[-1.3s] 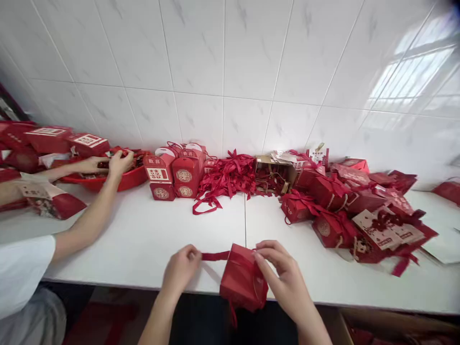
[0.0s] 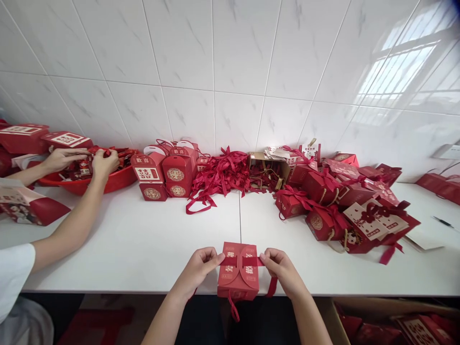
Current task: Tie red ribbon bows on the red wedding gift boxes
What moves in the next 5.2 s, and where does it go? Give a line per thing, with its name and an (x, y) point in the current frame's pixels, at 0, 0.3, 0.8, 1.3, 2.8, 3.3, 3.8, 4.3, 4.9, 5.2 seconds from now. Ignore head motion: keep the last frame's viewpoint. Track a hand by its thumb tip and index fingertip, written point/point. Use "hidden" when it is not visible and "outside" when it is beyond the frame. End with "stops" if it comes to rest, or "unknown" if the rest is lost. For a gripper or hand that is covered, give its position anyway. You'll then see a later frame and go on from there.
red gift box with cord handle: (238, 271) (240, 262) stops
red satin ribbon: (239, 261) (239, 252) (239, 250) (240, 248) (242, 245) (245, 248) (246, 248) (243, 213) (241, 212) (243, 231)
left hand: (225, 254)/(210, 265) (222, 238)/(209, 257) (220, 235)/(216, 250) (217, 275)/(209, 302) (180, 216)/(186, 219) (220, 189)/(221, 188) (234, 199)/(228, 197) (242, 217)/(231, 207) (233, 214)/(228, 193) (195, 222)/(187, 208)
right hand: (260, 251)/(271, 265) (260, 243)/(270, 255) (259, 246)/(265, 259) (260, 278)/(254, 275) (311, 227)/(306, 217) (284, 192)/(276, 197) (266, 190)/(261, 192) (251, 215)/(242, 214) (259, 218)/(246, 212) (295, 236)/(291, 231)

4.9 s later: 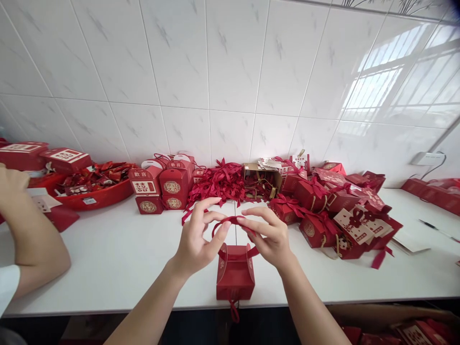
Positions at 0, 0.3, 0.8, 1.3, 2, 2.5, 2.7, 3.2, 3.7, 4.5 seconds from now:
red satin ribbon: (234, 220) (237, 240) (236, 261) (235, 260) (235, 262) (235, 261) (237, 262) (241, 256) (237, 254) (236, 256)
left hand: (226, 223)/(221, 204) (192, 233)/(184, 219) (186, 263)/(183, 255) (227, 262)/(222, 247) (228, 265)/(222, 268) (223, 263)/(215, 257) (230, 264)/(227, 251) (232, 255)/(233, 257) (231, 256)/(229, 259) (221, 254)/(214, 268)
right hand: (251, 226)/(238, 220) (286, 242)/(282, 238) (298, 263)/(303, 253) (242, 272)/(243, 242) (252, 259)/(259, 270) (259, 258)/(269, 276) (263, 256)/(268, 276) (257, 261)/(253, 264) (241, 257)/(234, 257) (238, 255)/(233, 257)

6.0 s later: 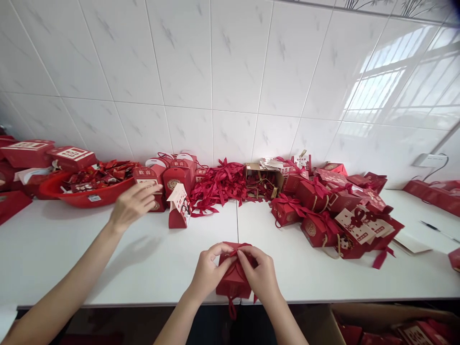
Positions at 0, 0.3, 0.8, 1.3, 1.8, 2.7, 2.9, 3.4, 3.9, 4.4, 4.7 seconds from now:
left hand: (233, 256)/(235, 255) (232, 255)/(234, 256) (234, 250)/(235, 245) (233, 256)/(240, 256) (231, 257)/(239, 258) (224, 257)/(231, 246) (225, 254)/(232, 250) (230, 254)/(236, 255) (227, 254)/(234, 256) (223, 250)/(229, 253) (224, 254)/(235, 252)
right hand: (240, 252)/(236, 252) (240, 257)/(236, 258) (240, 255)/(237, 267) (253, 254)/(252, 251) (247, 256)/(245, 244) (250, 265)/(230, 272) (250, 264)/(230, 272) (249, 265)/(230, 273) (250, 267)/(230, 274) (248, 266)/(230, 272) (247, 265)/(230, 273)

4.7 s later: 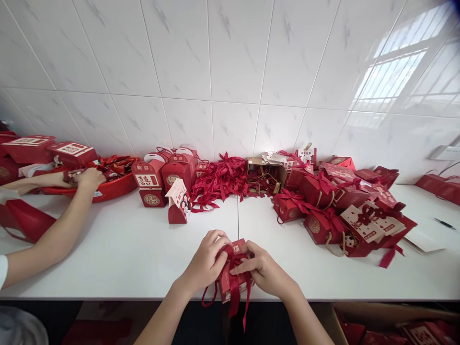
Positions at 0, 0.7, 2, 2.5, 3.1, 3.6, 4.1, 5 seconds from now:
red satin ribbon: (233, 258) (233, 259) (240, 254) stops
left hand: (222, 252)/(233, 250) (219, 256)/(228, 255) (239, 251)/(235, 255) (238, 254)/(235, 256) (239, 251)/(236, 254) (238, 254)/(230, 257) stops
right hand: (245, 264)/(227, 273) (246, 263)/(227, 272) (245, 250)/(244, 242) (252, 243)/(258, 242) (242, 247)/(245, 252) (246, 244)/(248, 252) (255, 248)/(252, 239) (251, 246)/(242, 239)

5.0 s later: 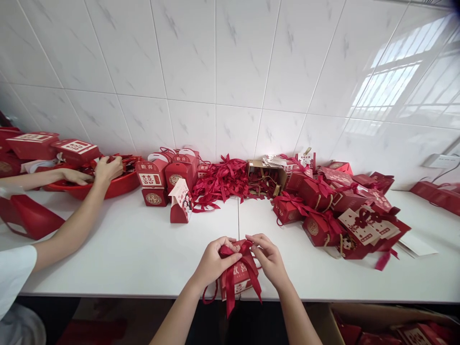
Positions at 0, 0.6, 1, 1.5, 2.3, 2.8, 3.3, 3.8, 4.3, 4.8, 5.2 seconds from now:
red gift box with cord handle: (238, 270) (238, 271) (237, 270) (237, 270) (237, 271) (237, 271) (242, 280) (288, 248) (299, 222) (299, 228) (299, 228)
red satin ribbon: (241, 252) (242, 254) (239, 255) (242, 254) (244, 257) (242, 256) (247, 265) (294, 240) (302, 213) (302, 218) (302, 218)
gift box with cartoon wedding couple: (180, 202) (180, 202) (180, 202) (180, 202) (180, 202) (180, 202) (180, 202) (180, 202) (180, 202) (177, 199) (228, 236)
red satin ribbon: (206, 206) (206, 206) (206, 206) (206, 206) (206, 206) (206, 206) (206, 206) (206, 206) (206, 206) (206, 206) (245, 244)
left hand: (240, 254)/(235, 253) (240, 253)/(235, 255) (235, 251)/(227, 257) (240, 254)/(239, 253) (241, 255)/(242, 257) (239, 256)/(236, 255) (244, 262)/(240, 255) (230, 272)/(231, 260) (230, 276)/(232, 267) (186, 197)/(170, 192) (223, 234)/(223, 230)
right hand: (253, 245)/(244, 238) (250, 246)/(246, 244) (247, 246)/(249, 247) (252, 250)/(246, 244) (254, 249)/(252, 243) (249, 255)/(247, 250) (252, 310)/(261, 245) (283, 259)/(302, 242) (288, 228)/(314, 230) (290, 262)/(295, 249) (256, 260)/(264, 241)

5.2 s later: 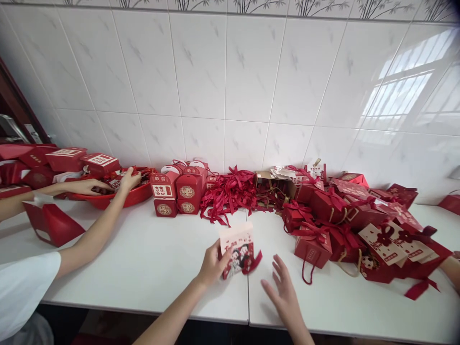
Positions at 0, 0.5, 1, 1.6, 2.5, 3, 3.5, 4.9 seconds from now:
gift box with cartoon wedding couple: (237, 251) (214, 262) (185, 264) (182, 267) (207, 249) stops
red satin ribbon: (255, 262) (256, 247) (242, 217) (245, 224) stops
curved gold handle strip: hidden hidden hidden (261, 205) (273, 212) (258, 266) (255, 278) (263, 301)
left hand: (232, 250)/(232, 245) (213, 267)/(205, 260) (184, 268)/(176, 263) (183, 268)/(172, 266) (202, 255)/(181, 242) (242, 283)/(246, 277) (249, 296)/(248, 299) (246, 320)/(246, 324)
right hand: (267, 280)/(275, 258) (243, 276)/(241, 259) (226, 231)/(230, 221) (259, 212)/(257, 207) (275, 228)/(276, 216) (274, 294)/(273, 268) (268, 311)/(267, 282) (246, 317)/(247, 316)

